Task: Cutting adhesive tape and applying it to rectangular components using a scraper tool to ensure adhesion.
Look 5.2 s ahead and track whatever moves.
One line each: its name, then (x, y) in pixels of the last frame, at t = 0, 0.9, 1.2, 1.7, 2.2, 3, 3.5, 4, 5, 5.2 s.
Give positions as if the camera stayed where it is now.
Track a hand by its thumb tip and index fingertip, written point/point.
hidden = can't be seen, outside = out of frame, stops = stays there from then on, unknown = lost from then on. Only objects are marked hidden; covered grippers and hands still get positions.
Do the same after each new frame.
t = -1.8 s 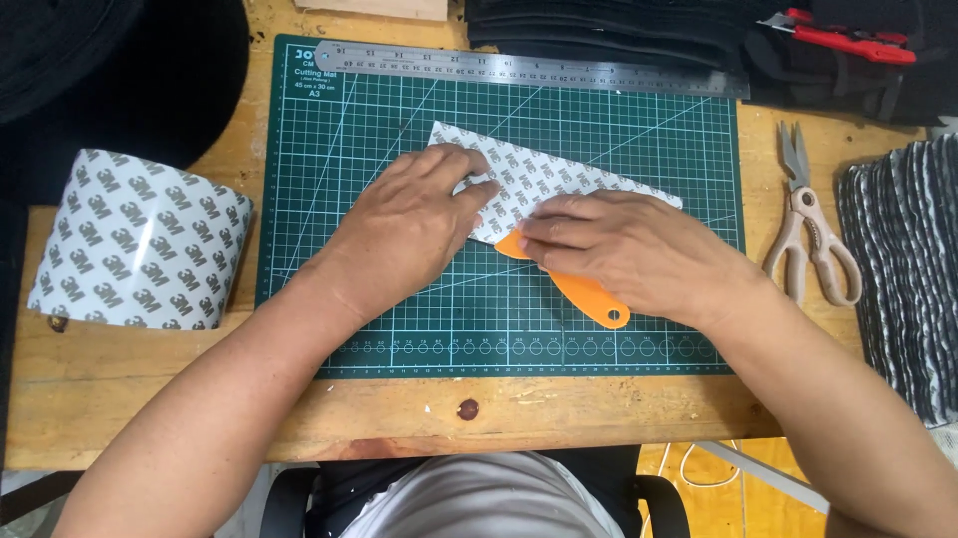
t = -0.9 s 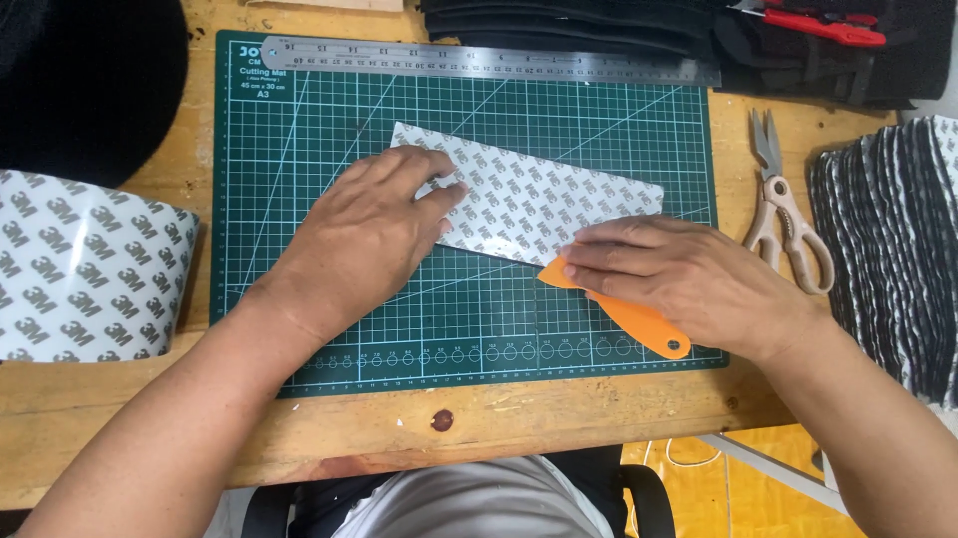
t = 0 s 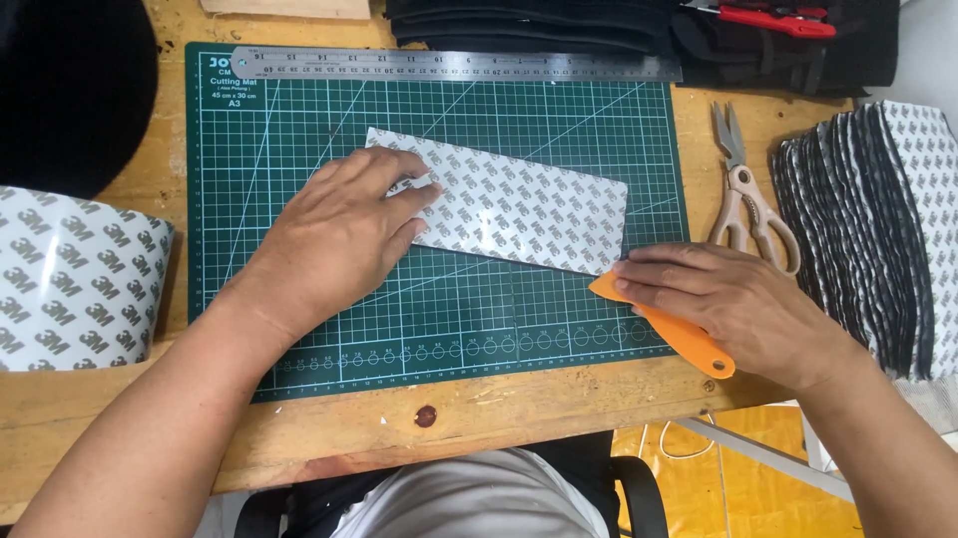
orange plastic scraper: (663, 323) (605, 164) (547, 196) (508, 274) (466, 364) (536, 332) (568, 158) (618, 98) (493, 300) (481, 382)
black rectangular pad with 3M tape backing: (491, 205) (457, 237) (457, 233) (460, 231) (462, 232) (463, 231) (462, 235) (460, 233) (452, 237) (453, 237)
left hand: (417, 233)/(436, 190) (453, 256)/(462, 241) (460, 236)/(475, 201) (460, 235)/(477, 198) (454, 242)/(483, 189) (454, 241)/(484, 189) (458, 239)/(487, 189) (455, 240)/(485, 189) (437, 212)/(455, 191) (439, 214)/(455, 191)
right hand: (662, 314)/(618, 292) (580, 164)/(573, 151) (543, 193)/(530, 176) (520, 265)/(500, 246) (498, 347)/(450, 323) (483, 355)/(455, 325) (540, 195)/(542, 198) (583, 121)/(587, 122) (497, 282)/(478, 269) (490, 362)/(465, 338)

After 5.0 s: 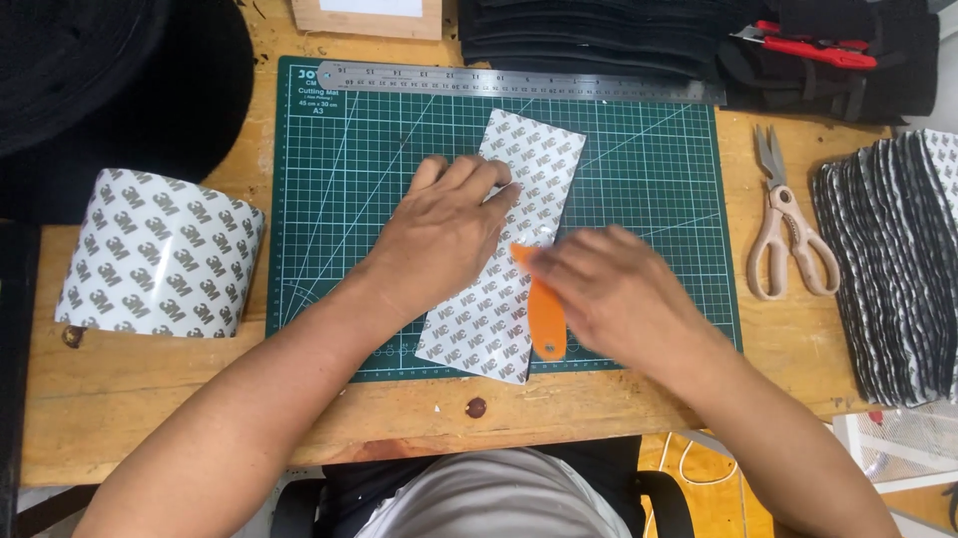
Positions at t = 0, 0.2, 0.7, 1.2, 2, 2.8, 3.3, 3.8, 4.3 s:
orange plastic scraper: (543, 303) (530, 379) (640, 273) (568, 346) (542, 417) (575, 250) (575, 129) (610, 68) (574, 130)
black rectangular pad with 3M tape backing: (506, 242) (506, 242) (484, 218) (479, 216) (481, 216) (507, 228) (506, 228) (498, 226) (464, 226)
left hand: (495, 218)/(511, 200) (496, 220)/(510, 200) (489, 196)/(459, 153) (514, 225)/(498, 174) (514, 224)/(500, 174) (510, 248)/(516, 202) (508, 248)/(514, 216) (485, 259)/(510, 236) (505, 261)/(515, 212)
right hand: (548, 286)/(530, 273) (539, 361)/(516, 337) (606, 276)/(603, 257) (562, 338)/(534, 307) (562, 389)/(502, 373) (556, 287)/(553, 282) (555, 158)/(565, 166) (580, 94)/(588, 101) (546, 172)/(545, 161)

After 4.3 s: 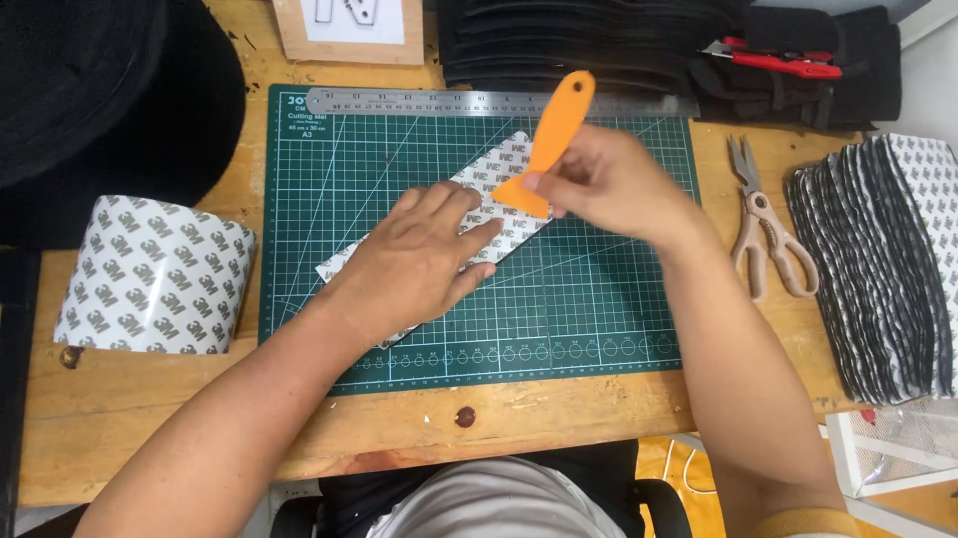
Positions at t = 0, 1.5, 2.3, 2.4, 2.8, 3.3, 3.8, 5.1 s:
orange plastic scraper: (549, 145) (540, 241) (640, 361) (638, 343) (499, 280) (534, 341) (567, 392) (611, 188)
black rectangular pad with 3M tape backing: (449, 239) (491, 244) (494, 249) (497, 249) (496, 250) (495, 249) (498, 252) (492, 238)
left hand: (490, 271)/(498, 224) (446, 203)/(445, 172) (458, 204)/(453, 166) (457, 206)/(452, 167) (455, 205)/(453, 168) (457, 209)/(453, 170) (459, 211)/(453, 172) (497, 236)/(506, 211)
right hand: (525, 185)/(523, 175) (543, 243)/(507, 239) (660, 361)/(595, 345) (626, 351)/(589, 332) (513, 278)/(465, 265) (540, 329)/(484, 318) (584, 376)/(515, 358) (592, 193)/(578, 179)

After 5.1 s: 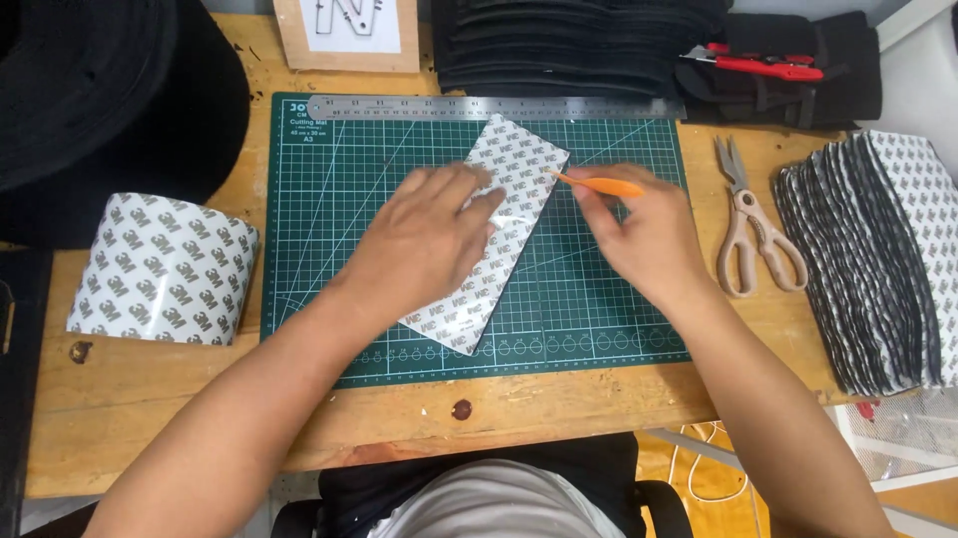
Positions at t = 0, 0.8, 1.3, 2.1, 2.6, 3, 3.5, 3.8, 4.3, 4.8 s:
orange plastic scraper: (599, 184) (525, 283) (480, 391) (645, 208) (583, 204) (597, 287) (607, 181) (565, 182) (529, 295) (485, 429)
black rectangular pad with 3M tape backing: (485, 233) (484, 229) (487, 228) (459, 210) (458, 210) (457, 205) (471, 256) stops
left hand: (490, 231)/(498, 207) (480, 230)/(491, 200) (486, 232)/(497, 187) (516, 257)/(524, 202) (506, 252)/(511, 219) (509, 249)/(513, 219) (471, 245)/(494, 222) (476, 242)/(496, 196) (475, 242)/(496, 196) (489, 240)/(503, 183)
right hand: (581, 189)/(567, 176) (533, 280)/(507, 257) (501, 377)/(463, 347) (617, 208)/(611, 196) (578, 197)/(548, 184) (600, 286)/(569, 270) (584, 191)/(575, 178) (549, 180)/(538, 170) (531, 292)/(511, 272) (497, 407)/(468, 382)

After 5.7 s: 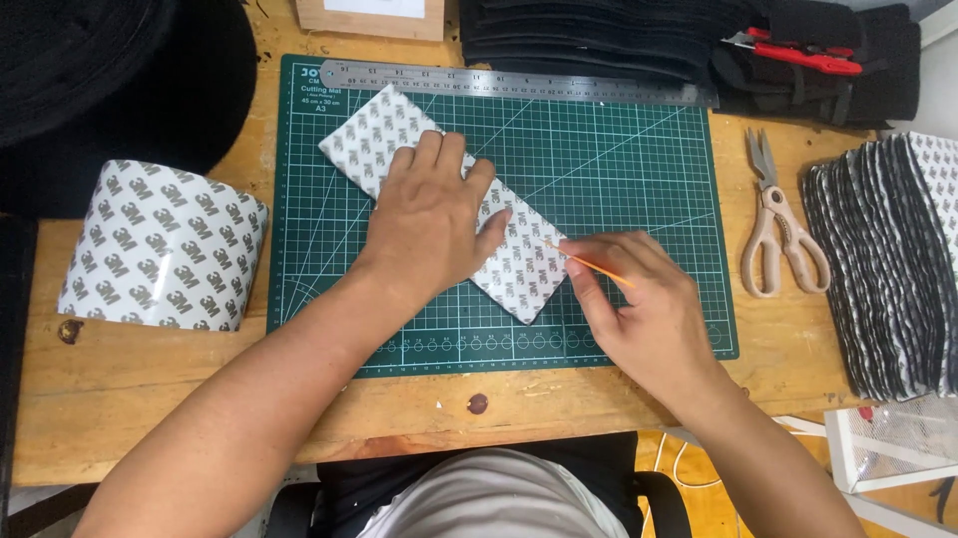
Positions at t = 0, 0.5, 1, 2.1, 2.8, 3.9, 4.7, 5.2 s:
orange plastic scraper: (596, 267) (531, 370) (631, 249) (623, 166) (553, 181) (597, 374) (535, 115) (589, 68)
black rectangular pad with 3M tape backing: (452, 202) (452, 203) (427, 205) (493, 262) stops
left hand: (509, 215)/(480, 174) (503, 214)/(477, 180) (501, 203)/(501, 172) (492, 191)/(494, 152) (489, 202)/(481, 159) (501, 201)/(485, 149) (489, 204)/(468, 172) (487, 198)/(463, 139)
right hand: (570, 266)/(563, 250) (538, 361)/(516, 338) (596, 269)/(583, 253) (578, 181)/(568, 161) (554, 187)/(520, 172) (615, 355)/(553, 344) (528, 158)/(532, 157) (568, 114)/(583, 75)

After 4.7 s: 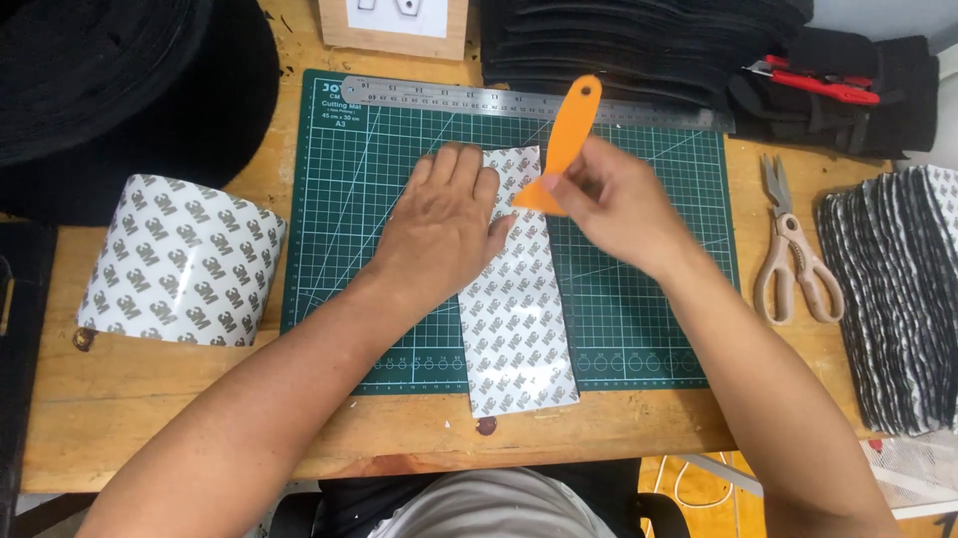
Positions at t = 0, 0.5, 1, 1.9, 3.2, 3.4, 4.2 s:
orange plastic scraper: (563, 146) (617, 102) (670, 185) stops
black rectangular pad with 3M tape backing: (506, 275) (509, 275) (522, 278) (516, 185) (557, 150) (572, 125) (561, 116)
left hand: (503, 222)/(484, 189) (503, 216)/(480, 157) (485, 173)/(485, 111) (472, 149)/(473, 163) (413, 124)/(443, 111) (471, 149)/(479, 131) (438, 154)/(463, 124)
right hand: (544, 178)/(548, 177) (586, 136)/(602, 97) (584, 163)/(568, 127) (587, 120)/(554, 152) (638, 169)/(641, 164) (652, 140)/(657, 141) (660, 122)/(662, 113)

